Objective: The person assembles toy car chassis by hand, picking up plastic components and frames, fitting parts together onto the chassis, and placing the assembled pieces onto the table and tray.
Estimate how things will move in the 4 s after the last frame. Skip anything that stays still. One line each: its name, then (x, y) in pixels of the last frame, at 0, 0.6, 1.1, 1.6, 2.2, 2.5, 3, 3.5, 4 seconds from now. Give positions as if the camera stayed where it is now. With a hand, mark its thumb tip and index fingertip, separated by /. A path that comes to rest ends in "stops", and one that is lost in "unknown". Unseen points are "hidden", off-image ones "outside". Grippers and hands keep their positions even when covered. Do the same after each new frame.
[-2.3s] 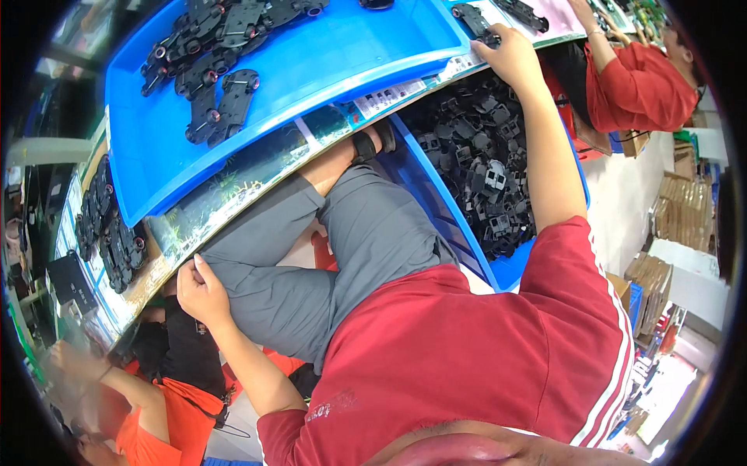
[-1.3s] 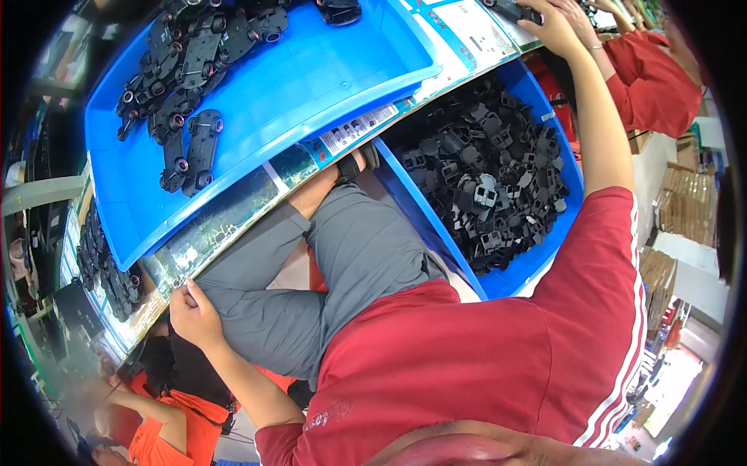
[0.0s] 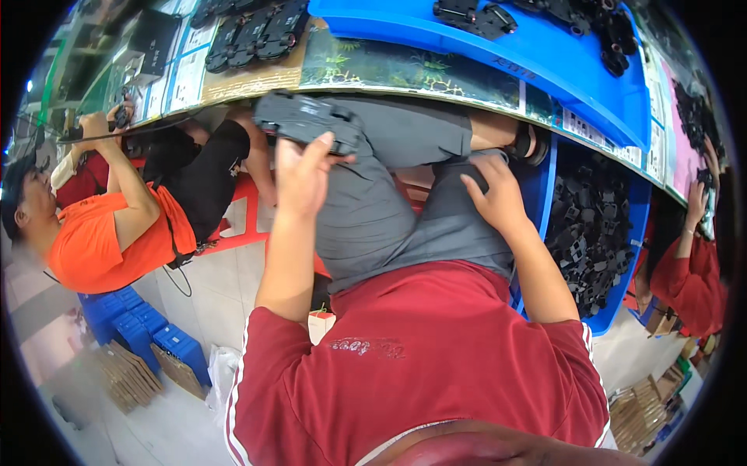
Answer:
black toy car chassis: (307, 122) (182, 77) (188, 62) (213, 38) hidden hidden hidden hidden hidden
black toy car chassis: (491, 22) (491, 22) (491, 22) (491, 22) (470, 27) (501, 39) (553, 45) hidden hidden
black toy car chassis: (456, 12) (456, 12) (456, 12) (456, 12) (446, 9) (489, 19) (509, 24) stops
left hand: (328, 133)/(320, 109) (184, 89)/(179, 88) (182, 90)/(168, 91) (337, 120)/(341, 110) (345, 121)/(346, 113) (340, 121)/(341, 115) (342, 117)/(342, 114) (332, 126)/(330, 121) (311, 130)/(311, 125)
right hand: (469, 180)/(475, 163) (470, 166)/(473, 162) (469, 165)/(471, 161) (531, 137)/(534, 132) (434, 13)/outside (480, 31)/(481, 9) (576, 41)/(575, 26) outside outside

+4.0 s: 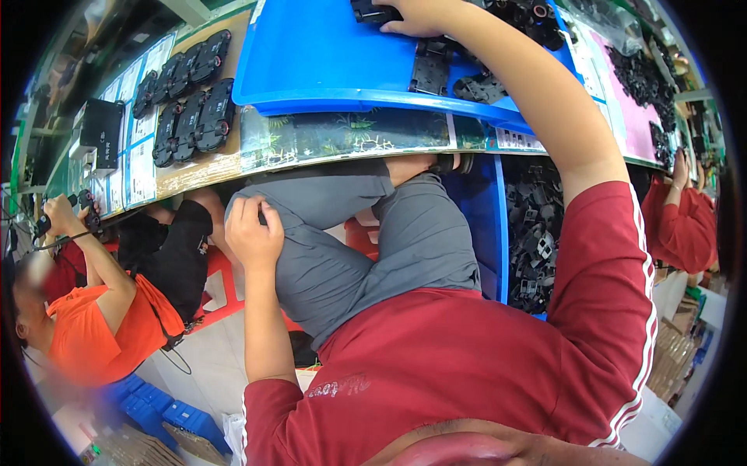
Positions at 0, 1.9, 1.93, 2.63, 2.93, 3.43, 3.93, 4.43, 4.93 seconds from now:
black toy car chassis: hidden (483, 76) (483, 75) (629, 124) (589, 103) (585, 120) (613, 124) (633, 132) (624, 131)
right hand: (389, 32)/(382, 5) (512, 88)/(506, 59) (514, 89)/(508, 60) (648, 107)/(657, 110) (584, 108)/(603, 98) (578, 130)/(590, 117) (621, 133)/(626, 131) (633, 140)/(641, 135) (625, 142)/(638, 140)

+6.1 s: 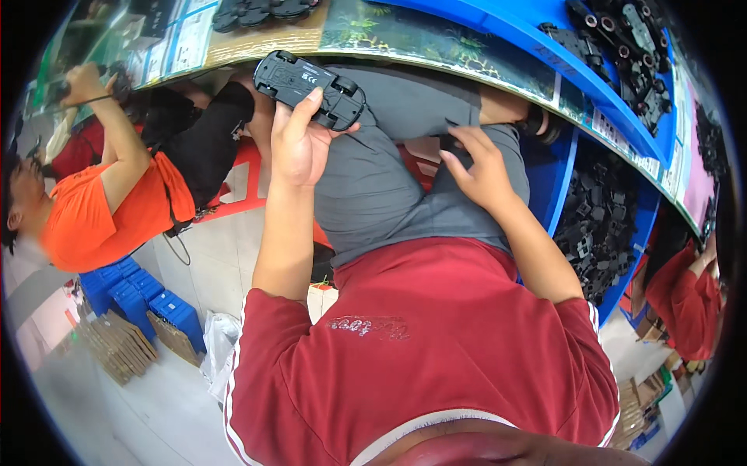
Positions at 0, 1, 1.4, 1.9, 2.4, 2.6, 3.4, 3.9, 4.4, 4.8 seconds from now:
black toy car chassis: (309, 90) (422, 108) (477, 88) (635, 59) hidden hidden hidden hidden hidden hidden
black toy car body: hidden (420, 119) (432, 117) (430, 115) (443, 118) (441, 117) (439, 133) (445, 153) (436, 133) hidden
black toy car chassis: hidden hidden hidden hidden hidden (664, 80) (511, 149) (467, 153) (455, 122) (445, 121)
left hand: (314, 94)/(316, 74) (422, 125)/(416, 95) (426, 134)/(420, 99) (427, 133)/(425, 108) (441, 136)/(435, 107) (439, 136)/(433, 106) (430, 137)/(447, 123) (438, 142)/(466, 134) (437, 135)/(452, 111) (440, 140)/(444, 110)
right hand: (447, 157)/(453, 130) (433, 150)/(457, 106) (493, 125)/(523, 78) (639, 55)/(653, 47) (676, 73)/(677, 69) (665, 84)/(664, 75) (563, 129)/(546, 104) (471, 120)/(468, 81) (446, 169)/(470, 123) (452, 167)/(471, 131)

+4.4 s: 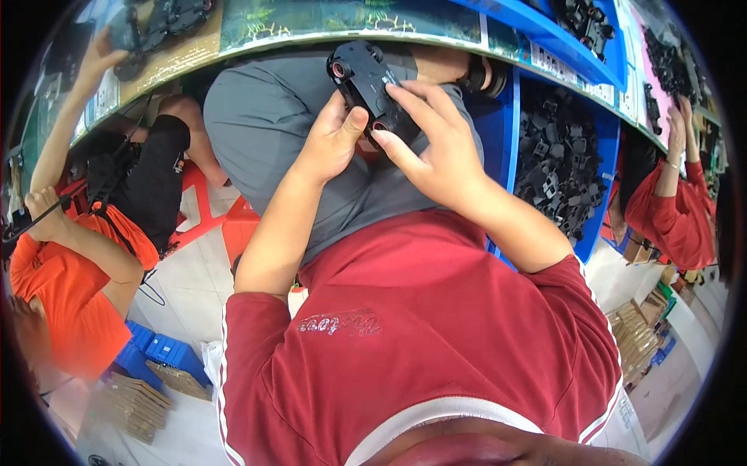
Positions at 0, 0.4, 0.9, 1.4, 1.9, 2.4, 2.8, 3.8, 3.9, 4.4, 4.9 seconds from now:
black toy car chassis: (373, 90) (364, 90) (364, 91) (357, 94) (164, 105) (104, 52) (118, 32) (142, 29) (142, 29) (142, 29) hidden
black toy car chassis: hidden hidden hidden hidden outside outside outside outside outside (625, 88) (642, 98)
left hand: (362, 109)/(377, 80) (366, 113)/(368, 81) (368, 115)/(369, 85) (353, 98)/(358, 74) (198, 120)/(170, 91) (105, 62)/(99, 65) (112, 53)/(112, 55) (258, 65)/(254, 68) (260, 73)/(256, 77) (233, 81)/(229, 85) (247, 72)/(241, 80)
right hand: (381, 143)/(396, 87) (387, 139)/(399, 96) (383, 149)/(396, 100) (427, 109)/(430, 92) (404, 118)/(405, 112) (399, 112)/(398, 107) (403, 110)/(402, 105) outside outside (636, 103)/(634, 101) (638, 105)/(645, 102)

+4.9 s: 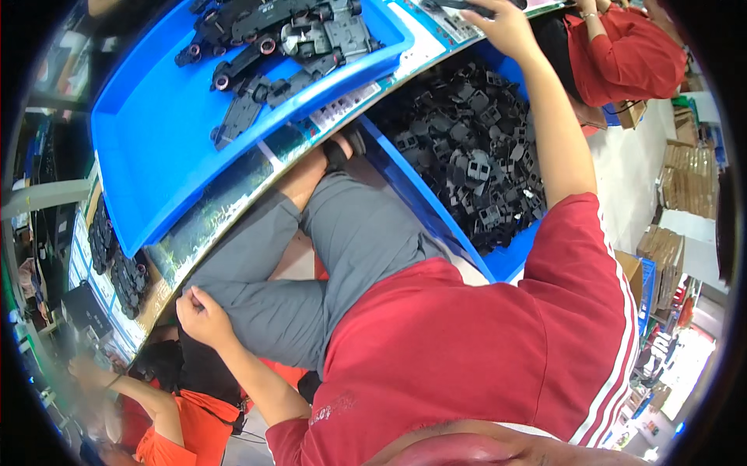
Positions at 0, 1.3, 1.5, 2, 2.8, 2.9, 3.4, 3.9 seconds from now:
black toy car chassis: (461, 6) (512, 3) (513, 2) (495, 9) (287, 261) (279, 269) (270, 282) (279, 280)
black toy car body: hidden hidden (515, 6) (500, 13) (297, 250) (291, 256) (283, 267) (291, 267)
left hand: (196, 289)/(197, 293) (193, 288)/(194, 293) (194, 287)/(195, 291) (211, 278)/(212, 281) (291, 255)/(298, 234) (283, 264)/(291, 243) (278, 272)/(282, 251) (288, 271)/(292, 249)
right hand: (470, 13)/(475, 0) (506, 6)/outside (506, 5)/outside (502, 20)/(517, 9) (338, 271)/(342, 247) (331, 268)/(328, 244) (321, 280)/(294, 254) (324, 272)/(304, 260)

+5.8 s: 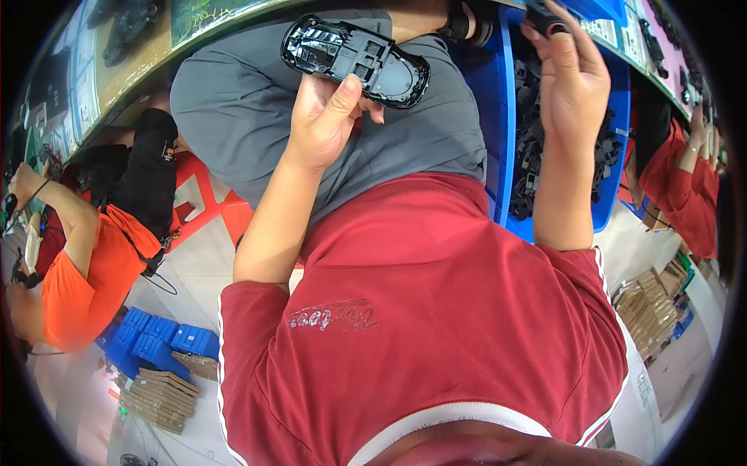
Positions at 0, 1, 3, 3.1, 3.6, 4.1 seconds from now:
black toy car chassis: (544, 17) (662, 56) stops
black toy car body: (355, 62) (361, 52) (367, 78) (369, 80) hidden hidden
black toy car chassis: hidden hidden (378, 55) (378, 58) (358, 63) (160, 95)
left hand: (360, 74)/(369, 53) (357, 65)/(355, 35) (391, 94)/(379, 51) (390, 99)/(377, 54) (363, 77)/(365, 48) (146, 100)/(145, 72)

